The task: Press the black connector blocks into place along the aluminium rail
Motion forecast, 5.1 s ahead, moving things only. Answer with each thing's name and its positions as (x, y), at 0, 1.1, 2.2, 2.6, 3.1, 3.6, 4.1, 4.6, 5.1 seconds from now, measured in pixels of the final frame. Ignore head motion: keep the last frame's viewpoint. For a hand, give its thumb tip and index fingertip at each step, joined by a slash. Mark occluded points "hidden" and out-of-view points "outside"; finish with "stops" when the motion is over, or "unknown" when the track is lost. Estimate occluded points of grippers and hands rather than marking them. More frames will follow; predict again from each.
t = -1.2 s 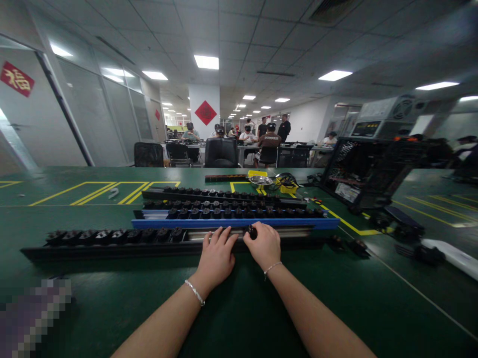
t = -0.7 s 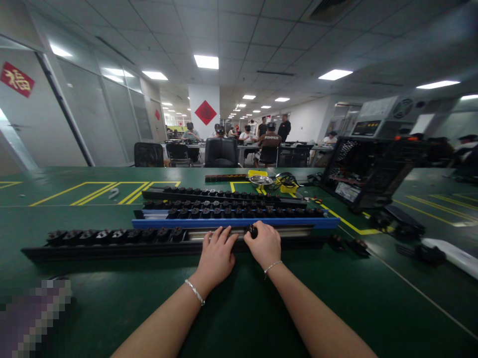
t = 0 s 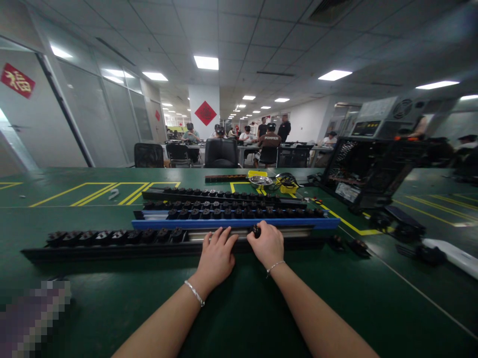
black connector block: (257, 232) (262, 231) (265, 231) (267, 231) (268, 230) (270, 231) (273, 230) (273, 230) (277, 231)
right hand: (254, 232)/(256, 231) (259, 232)/(262, 229) (263, 232)/(265, 229) (263, 232)/(266, 230) (265, 232)/(267, 232) (268, 232)/(270, 233) (270, 232)/(272, 233) stops

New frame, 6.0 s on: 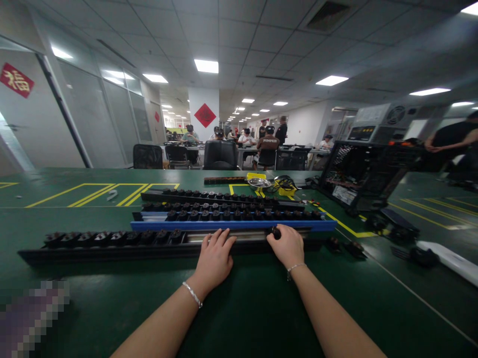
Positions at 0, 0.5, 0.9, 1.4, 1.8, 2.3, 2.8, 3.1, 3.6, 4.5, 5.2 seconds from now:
black connector block: (276, 234) (281, 233) (283, 233) (288, 233) (291, 233) (295, 233) (297, 233) (298, 233) (300, 233) (306, 232) (311, 233)
right hand: (274, 234)/(275, 231) (278, 234)/(279, 231) (280, 233)/(281, 231) (285, 234)/(286, 232) (287, 234)/(288, 231) (290, 234)/(292, 230) (293, 234)/(294, 230) (294, 234)/(295, 230) (296, 234)/(298, 230) (301, 233)/(304, 230) (304, 232)/(308, 229)

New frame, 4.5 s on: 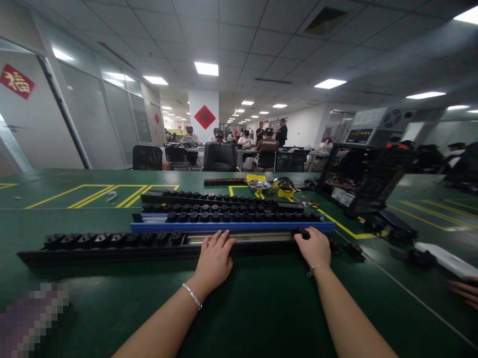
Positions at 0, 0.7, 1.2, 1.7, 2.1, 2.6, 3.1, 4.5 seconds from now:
black connector block: (305, 234) (310, 234) (313, 234) (316, 233) (317, 234) (322, 234) (327, 235) (336, 243)
left hand: (227, 256)/(236, 240) (228, 256)/(236, 241) (228, 257)/(236, 241) (227, 257)/(236, 240) (227, 257)/(236, 241) (227, 257)/(236, 240) (227, 257)/(236, 241) (225, 245)/(227, 238)
right hand: (300, 235)/(303, 231) (303, 233)/(307, 231) (305, 233)/(310, 231) (309, 235)/(312, 229) (309, 234)/(313, 229) (315, 235)/(319, 230) (320, 235)/(322, 231) (333, 247)/(336, 238)

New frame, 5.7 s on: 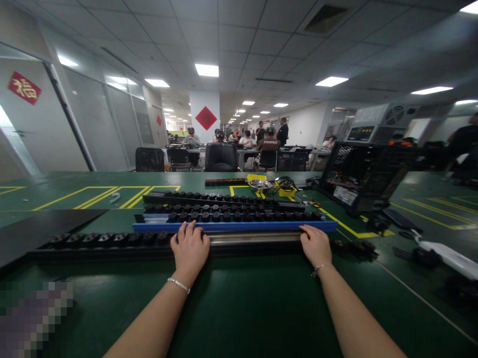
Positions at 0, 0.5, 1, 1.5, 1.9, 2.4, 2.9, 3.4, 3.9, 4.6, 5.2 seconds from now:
black connector block: hidden hidden hidden hidden (201, 232) (202, 234) (205, 235) (210, 235) (213, 235) (219, 236) (222, 236)
left hand: (203, 236)/(203, 232) (203, 236)/(205, 232) (203, 237)/(206, 232) (201, 235)/(202, 227) (203, 236)/(203, 227) (205, 236)/(196, 225) (210, 235)/(201, 227) (214, 234)/(207, 231) (204, 237)/(206, 232) (210, 239)/(212, 233) (216, 241)/(216, 237)

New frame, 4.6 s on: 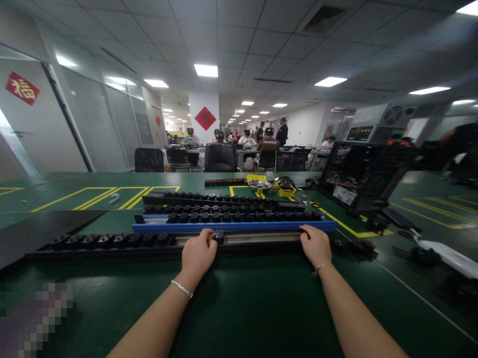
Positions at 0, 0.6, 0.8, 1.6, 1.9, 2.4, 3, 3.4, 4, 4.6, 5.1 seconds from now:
black connector block: (219, 237) (223, 236) (225, 236) (230, 237) (230, 237) (233, 237) (234, 237) (235, 237) (236, 237) (239, 237) (240, 236)
left hand: (210, 240)/(213, 234) (217, 241)/(217, 237) (220, 243)/(220, 238) (225, 248)/(226, 238) (225, 248)/(226, 238) (228, 251)/(229, 242) (228, 252)/(231, 241) (229, 255)/(232, 243) (227, 258)/(233, 243) (227, 259)/(234, 241) (227, 259)/(235, 240)
right hand: (305, 233)/(299, 228) (304, 233)/(299, 228) (304, 232)/(299, 228) (304, 232)/(299, 228) (304, 233)/(299, 228) (297, 233)/(293, 226) (248, 256)/(235, 243) (247, 254)/(237, 244) (249, 252)/(238, 244) (252, 248)/(241, 243) (253, 247)/(243, 244)

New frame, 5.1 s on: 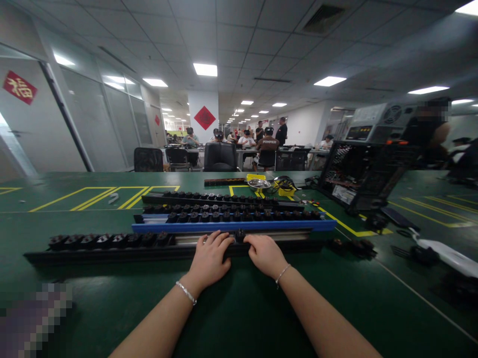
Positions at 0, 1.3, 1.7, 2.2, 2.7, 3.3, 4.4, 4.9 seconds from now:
black connector block: (240, 236) (248, 236) (248, 236) (252, 236) (255, 237) (261, 236) (268, 235) (273, 235)
right hand: (252, 247)/(243, 243) (243, 236)/(245, 229) (244, 236)/(245, 229) (247, 236)/(248, 230) (250, 236)/(252, 229) (257, 236)/(258, 230) (264, 236)/(264, 230) (270, 235)/(269, 231)

